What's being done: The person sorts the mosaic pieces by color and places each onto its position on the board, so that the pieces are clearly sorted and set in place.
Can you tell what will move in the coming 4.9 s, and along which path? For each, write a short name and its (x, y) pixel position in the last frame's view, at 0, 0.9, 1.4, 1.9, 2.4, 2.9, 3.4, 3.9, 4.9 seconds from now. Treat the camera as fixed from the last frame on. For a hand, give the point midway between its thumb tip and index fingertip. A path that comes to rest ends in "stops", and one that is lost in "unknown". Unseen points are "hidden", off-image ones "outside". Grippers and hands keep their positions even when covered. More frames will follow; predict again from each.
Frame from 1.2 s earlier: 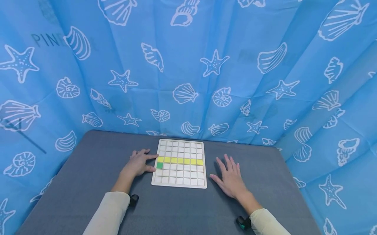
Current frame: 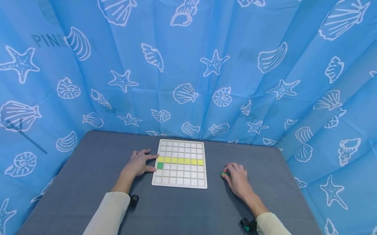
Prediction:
green square mosaic tile: (224, 174) (205, 168) (194, 166) (183, 165) (172, 167) (167, 166) stops
right hand: (226, 175) (209, 167) (197, 165) (186, 163) (176, 165) (171, 165) (170, 165) (168, 170) (179, 162)

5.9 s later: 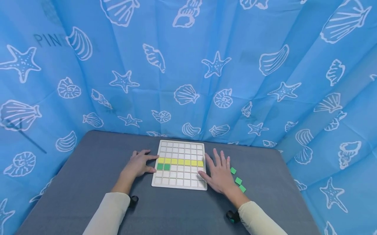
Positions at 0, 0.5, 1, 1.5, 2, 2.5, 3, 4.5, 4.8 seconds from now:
green square mosaic tile: (233, 170) (233, 170) (233, 170) (233, 170) (233, 170) (232, 171) (228, 166) (187, 162) (182, 163)
right hand: (206, 163) (219, 163) (231, 163) (236, 167) (236, 170) (236, 172) (230, 166) (191, 161) (186, 162)

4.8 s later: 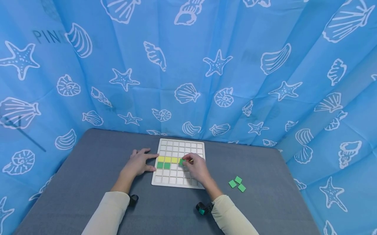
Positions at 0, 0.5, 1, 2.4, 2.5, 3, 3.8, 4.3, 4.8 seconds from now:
green square mosaic tile: (182, 162) (175, 166) stops
right hand: (186, 161) (179, 164) (178, 165) (186, 159) (188, 160) (200, 164) (224, 168) (232, 175) (235, 184)

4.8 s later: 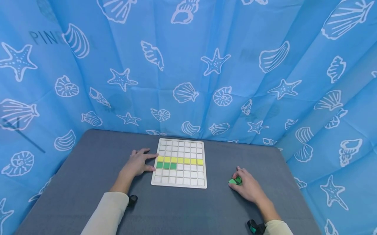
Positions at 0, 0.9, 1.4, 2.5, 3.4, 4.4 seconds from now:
green square mosaic tile: (232, 181) (227, 177) (215, 170) (183, 166) (179, 166) (180, 167)
right hand: (235, 183) (228, 177) (216, 171) (188, 165) (183, 166) (188, 160)

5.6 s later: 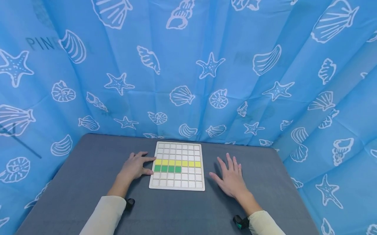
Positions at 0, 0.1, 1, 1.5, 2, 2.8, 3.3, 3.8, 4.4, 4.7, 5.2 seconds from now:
green square mosaic tile: (235, 180) (235, 180) (235, 180) (236, 180) (234, 179) (226, 171) (213, 169) (201, 169) (188, 167) (184, 169) (183, 169)
right hand: (218, 166) (220, 167) (235, 174) (238, 179) (237, 180) (226, 171) (216, 168) (204, 167) (192, 167) (189, 167) (189, 168)

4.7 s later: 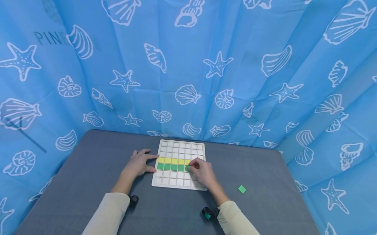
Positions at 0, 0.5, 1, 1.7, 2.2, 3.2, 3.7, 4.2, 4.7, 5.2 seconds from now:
right hand: (192, 167) (192, 168) (191, 170) (198, 160) (207, 160) (232, 174) (240, 178) (244, 185) stops

